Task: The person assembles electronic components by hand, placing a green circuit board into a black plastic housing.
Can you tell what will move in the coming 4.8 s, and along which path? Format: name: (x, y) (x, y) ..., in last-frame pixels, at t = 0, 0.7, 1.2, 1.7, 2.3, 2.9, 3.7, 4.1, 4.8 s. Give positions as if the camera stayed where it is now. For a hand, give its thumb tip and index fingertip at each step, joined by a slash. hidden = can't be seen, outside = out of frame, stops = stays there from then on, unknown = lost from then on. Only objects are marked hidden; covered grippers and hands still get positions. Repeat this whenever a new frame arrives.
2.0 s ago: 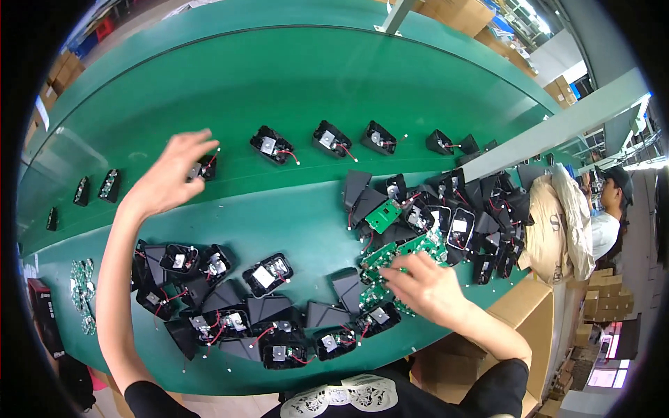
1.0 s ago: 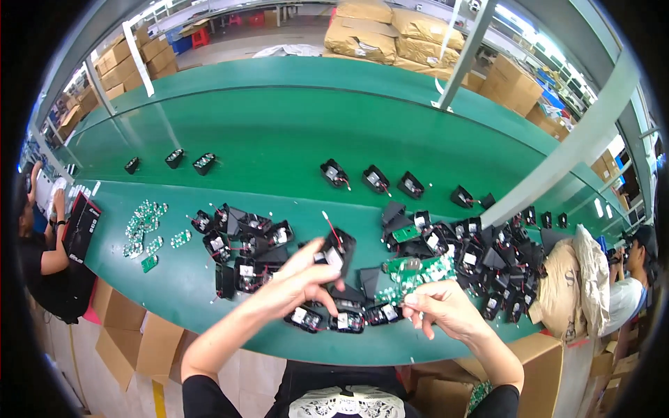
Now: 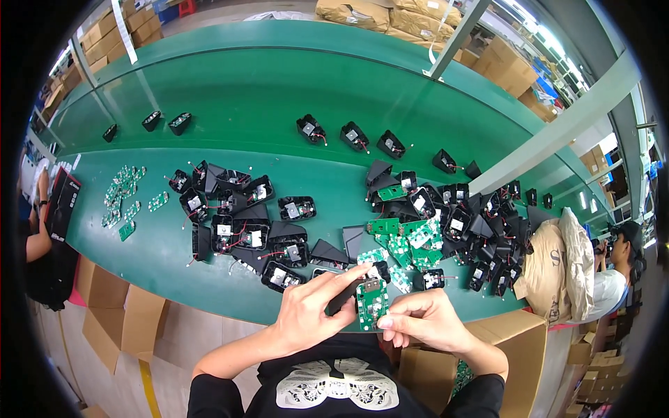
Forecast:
black plastic housing with red wire: (343, 297) (343, 294) (350, 294) (355, 303) (348, 288) (361, 300) (361, 304) (362, 307) (371, 316)
green circuit board: (372, 305) (374, 305) (364, 297) (356, 300) (348, 285) (353, 292) (360, 303) (362, 308) (371, 323)
left hand: (347, 298)/(367, 262) (344, 296)/(365, 259) (345, 301)/(351, 256) (357, 308)/(355, 264) (342, 290)/(349, 255) (351, 303)/(370, 275) (359, 318)/(358, 268) (366, 326)/(359, 271) (374, 332)/(366, 278)
right hand: (385, 318)/(375, 323) (385, 320)/(380, 330) (374, 312)/(372, 325) (367, 324)/(368, 329) (355, 302)/(363, 272) (364, 316)/(358, 316) (369, 315)/(369, 304) (371, 319)/(372, 312) (375, 324)/(379, 319)

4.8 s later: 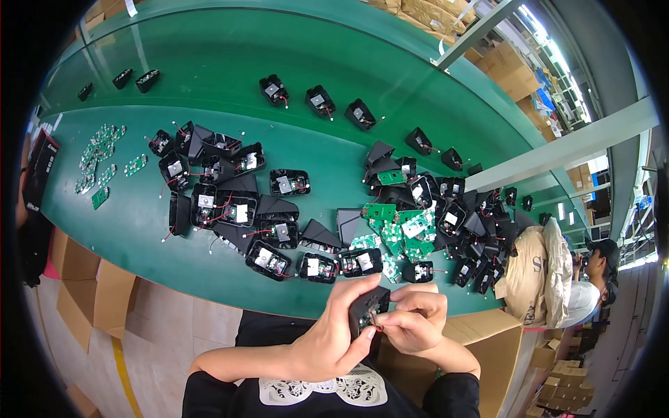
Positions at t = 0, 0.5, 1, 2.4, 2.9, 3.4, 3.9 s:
black plastic housing with red wire: (369, 310) (363, 298) (354, 293) (350, 299) (346, 296) (199, 84) hidden
green circuit board: (368, 318) hidden hidden hidden hidden (200, 83) hidden
left hand: (370, 328)/(368, 271) (347, 309)/(369, 267) (346, 294)/(373, 274) (342, 308)/(352, 263) (340, 308)/(343, 257) (201, 78)/(207, 76) (218, 78)/(249, 57)
right hand: (369, 317)/(377, 314) (362, 300)/(370, 288) (370, 286)/(364, 274) (360, 304)/(364, 292) (368, 310)/(357, 297) (399, 266)/(395, 252) (397, 231)/(387, 207)

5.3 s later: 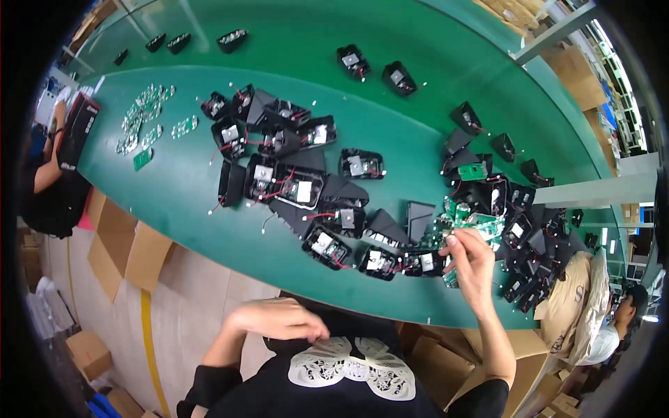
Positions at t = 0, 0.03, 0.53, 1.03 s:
green circuit board: (443, 234) (438, 232) (444, 256) (410, 312)
left hand: (319, 324)/(332, 319) (317, 327)/(329, 319) (341, 295)/(350, 280) (364, 344)/(380, 284)
right hand: (449, 237)/(443, 229) (449, 237)/(443, 229) (453, 262)/(445, 255) (425, 318)/(407, 317)

